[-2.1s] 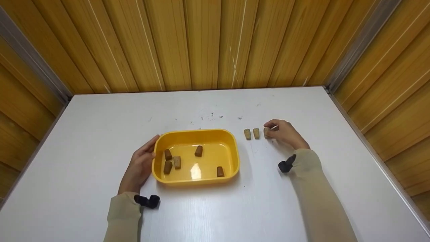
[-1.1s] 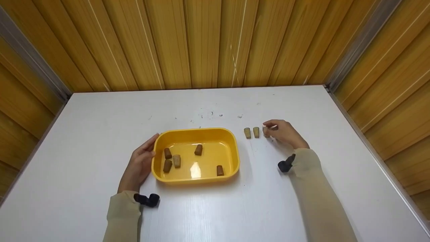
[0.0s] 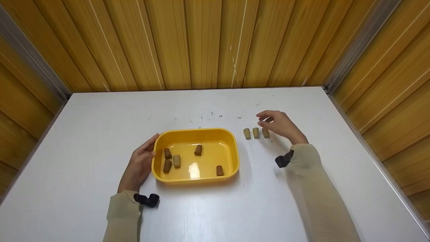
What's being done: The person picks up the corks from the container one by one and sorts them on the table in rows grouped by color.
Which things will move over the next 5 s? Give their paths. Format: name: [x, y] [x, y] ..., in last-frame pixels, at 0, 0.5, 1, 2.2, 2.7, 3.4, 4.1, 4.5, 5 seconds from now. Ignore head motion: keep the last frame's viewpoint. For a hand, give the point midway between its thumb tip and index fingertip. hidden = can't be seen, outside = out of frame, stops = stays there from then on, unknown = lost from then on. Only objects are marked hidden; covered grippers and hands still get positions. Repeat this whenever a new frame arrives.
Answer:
light tan cork: [177, 161] [177, 161] [177, 161] [177, 161] [177, 163] [178, 159] [184, 149] [190, 141] [204, 130]
right hand: [261, 122] [241, 126] [219, 137] [187, 157] [181, 164] [183, 163] [188, 152] [193, 144] [209, 133]

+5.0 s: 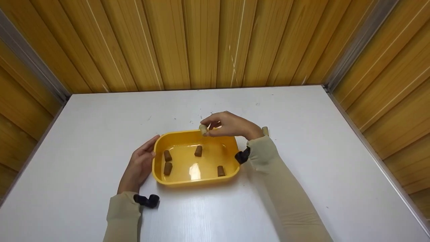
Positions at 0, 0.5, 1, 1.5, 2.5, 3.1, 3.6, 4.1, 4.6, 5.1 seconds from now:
light tan cork: [204, 130] [226, 122] [246, 119] [260, 121] [274, 131] stops
right hand: [208, 132] [230, 124] [251, 122] [265, 124] [280, 131] [280, 132] [281, 133] [279, 128] [271, 124] [256, 123]

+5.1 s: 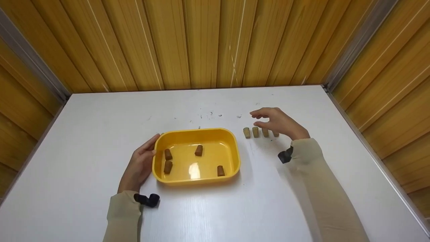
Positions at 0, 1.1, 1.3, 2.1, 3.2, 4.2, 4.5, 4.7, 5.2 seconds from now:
dark brown cork: [199, 151] [199, 151] [199, 151] [200, 151] [199, 150] [211, 134] [220, 128] [226, 126] [241, 126]
right hand: [256, 123] [216, 134] [210, 139] [202, 152] [199, 156] [214, 139] [223, 133] [228, 130] [243, 128]

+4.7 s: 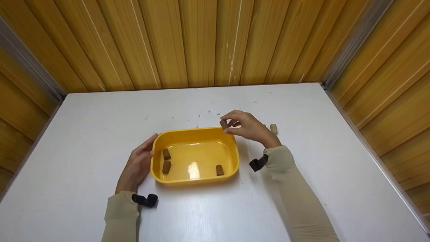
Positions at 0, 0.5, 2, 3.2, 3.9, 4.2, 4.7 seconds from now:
dark brown cork: [224, 124] [239, 125] [247, 144] stops
right hand: [226, 128] [241, 126] [250, 147] [252, 147] [253, 146] [255, 142] [247, 136]

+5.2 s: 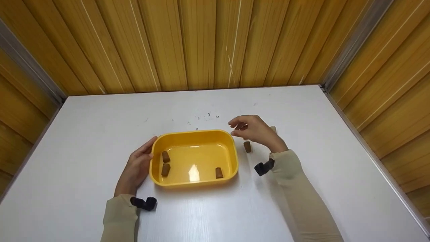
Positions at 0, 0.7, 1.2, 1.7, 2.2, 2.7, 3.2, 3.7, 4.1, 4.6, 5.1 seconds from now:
dark brown cork: [166, 157] [166, 157] [166, 157] [166, 157] [166, 157] [168, 157] [171, 158] [175, 155] [174, 154] [178, 148] [186, 141]
right hand: [234, 132] [205, 133] [187, 143] [175, 152] [171, 158] [171, 161] [175, 163] [179, 160] [178, 157] [181, 153] [187, 144]

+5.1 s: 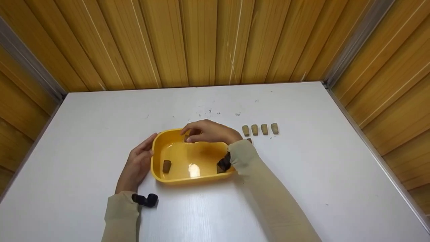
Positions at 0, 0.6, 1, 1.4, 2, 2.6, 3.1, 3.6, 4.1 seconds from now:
dark brown cork: [187, 138] [201, 132] [213, 127] [226, 127] [241, 133] [250, 140] [257, 141] stops
right hand: [188, 141] [203, 138] [215, 131] [227, 132] [243, 136] [252, 143] [259, 144] [262, 145] [262, 144]

